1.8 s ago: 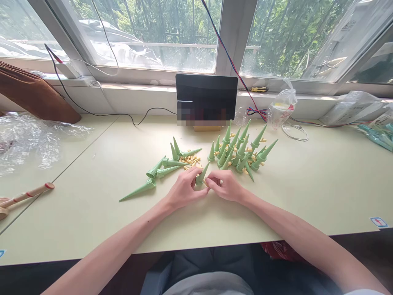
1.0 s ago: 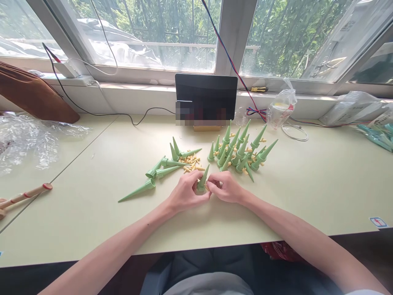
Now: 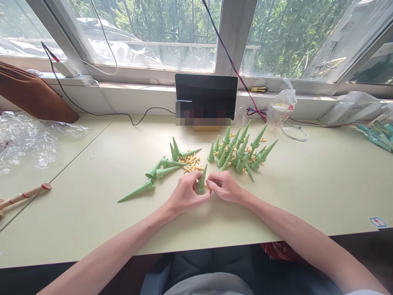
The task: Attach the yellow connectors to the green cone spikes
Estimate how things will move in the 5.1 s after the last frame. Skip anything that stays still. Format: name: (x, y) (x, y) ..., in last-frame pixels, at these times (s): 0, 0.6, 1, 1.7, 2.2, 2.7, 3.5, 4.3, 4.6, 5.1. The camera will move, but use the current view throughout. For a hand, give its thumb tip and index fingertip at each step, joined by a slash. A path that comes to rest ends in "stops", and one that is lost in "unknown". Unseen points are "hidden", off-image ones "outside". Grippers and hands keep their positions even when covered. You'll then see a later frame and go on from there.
green cone spike: (201, 181) (200, 177) (199, 174) (205, 167) (205, 166) (205, 167) (204, 167) (205, 171) stops
yellow connector: (207, 188) (206, 185) (204, 180) (208, 173) hidden hidden hidden hidden hidden (210, 176)
left hand: (206, 190)/(199, 187) (205, 186)/(199, 184) (204, 183)/(203, 175) (204, 176)/(205, 167) (204, 176)/(205, 169) (204, 177)/(205, 171) (205, 173)/(208, 175) (206, 178)/(204, 178) (206, 177)/(208, 176) (205, 176)/(208, 177)
right hand: (209, 183)/(214, 189) (206, 180)/(211, 188) (204, 176)/(209, 186) (208, 170)/(211, 180) (207, 170)/(209, 183) (208, 169)/(216, 183) (209, 173)/(213, 183) (209, 171)/(216, 185) (207, 172)/(217, 184) (208, 173)/(220, 183)

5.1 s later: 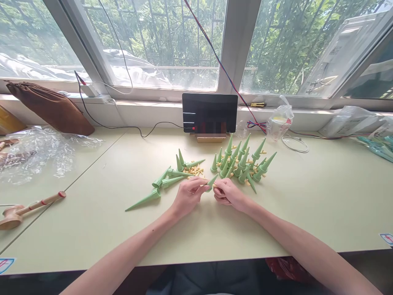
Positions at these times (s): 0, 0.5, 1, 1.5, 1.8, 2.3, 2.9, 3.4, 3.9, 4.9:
left hand: (209, 186)/(212, 187) (210, 186)/(208, 193) (211, 186)/(206, 194) (209, 185)/(204, 194) (211, 187)/(204, 193) (210, 186)/(208, 193) (208, 190)/(215, 190) (211, 188)/(212, 190) (211, 187)/(207, 196) (211, 187)/(209, 192)

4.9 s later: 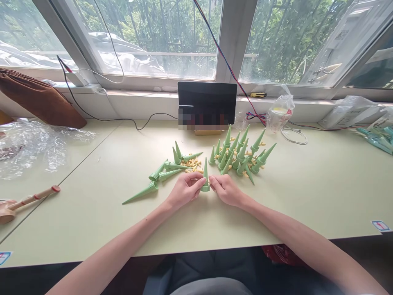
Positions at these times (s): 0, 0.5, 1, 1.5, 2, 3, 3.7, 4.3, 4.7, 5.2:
right hand: (210, 177)/(217, 189) (209, 176)/(220, 189) (210, 176)/(219, 191) (209, 182)/(217, 191) (209, 178)/(218, 190) (209, 176)/(221, 189) (210, 178)/(219, 189) (209, 175)/(218, 188) (205, 185)/(219, 190) (206, 185)/(219, 190)

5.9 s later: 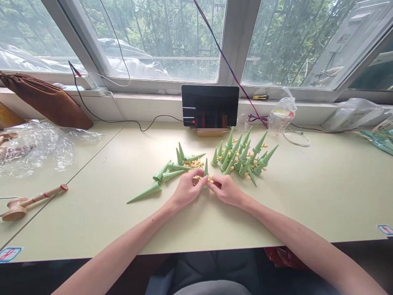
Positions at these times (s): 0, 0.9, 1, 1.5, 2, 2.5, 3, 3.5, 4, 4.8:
green cone spike: (206, 173) (192, 174) (192, 173) (190, 175) (185, 171) (185, 176) (188, 184) stops
yellow connector: (210, 181) (204, 181) (203, 180) (203, 182) (195, 184) stops
left hand: (209, 177)/(207, 179) (201, 178)/(199, 177) (201, 178)/(199, 177) (199, 179)/(200, 177) (195, 174)/(193, 166) (192, 175)/(192, 171) (191, 167)/(191, 169) (193, 168)/(195, 168) stops

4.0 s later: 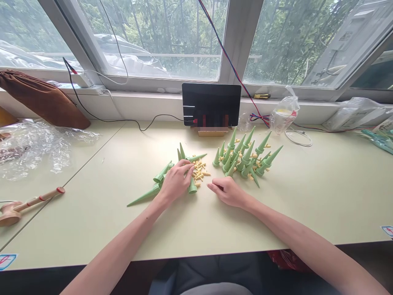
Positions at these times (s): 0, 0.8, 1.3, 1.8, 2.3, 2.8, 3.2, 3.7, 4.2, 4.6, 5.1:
yellow connector: hidden hidden (192, 166) (192, 165) (202, 171) (203, 170) (204, 173) (206, 176) (207, 177) (208, 179) (210, 179)
left hand: (193, 167)/(196, 169) (193, 168)/(196, 168) (191, 166)/(196, 169) (190, 167)/(195, 168) (203, 174)/(204, 174) (203, 174)/(204, 173) (204, 175)/(205, 174) (204, 176)/(206, 174) (205, 176)/(207, 175) (204, 176)/(207, 175) (195, 168)/(197, 168)
right hand: (209, 185)/(223, 190) (209, 184)/(223, 189) (209, 184)/(224, 189) (209, 184)/(223, 189) (211, 182)/(213, 185) (210, 188)/(223, 192) (208, 186)/(207, 181) (209, 184)/(209, 186) (209, 185)/(209, 185) (210, 182)/(209, 184) (212, 179)/(213, 186)

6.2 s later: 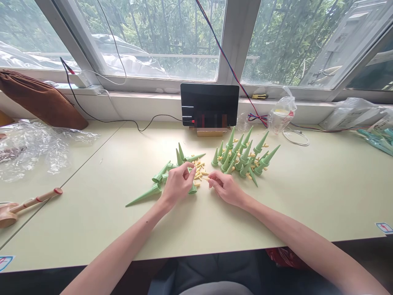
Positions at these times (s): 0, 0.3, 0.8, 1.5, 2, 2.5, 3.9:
green cone spike: (193, 188) (193, 188) (193, 188) (193, 188) (197, 184) (195, 174) (193, 168)
left hand: (195, 170)/(195, 173) (196, 170)/(186, 182) (197, 171)/(190, 184) (200, 174)/(197, 178) (199, 173)/(202, 173) (197, 171)/(201, 169) (196, 169)/(195, 157)

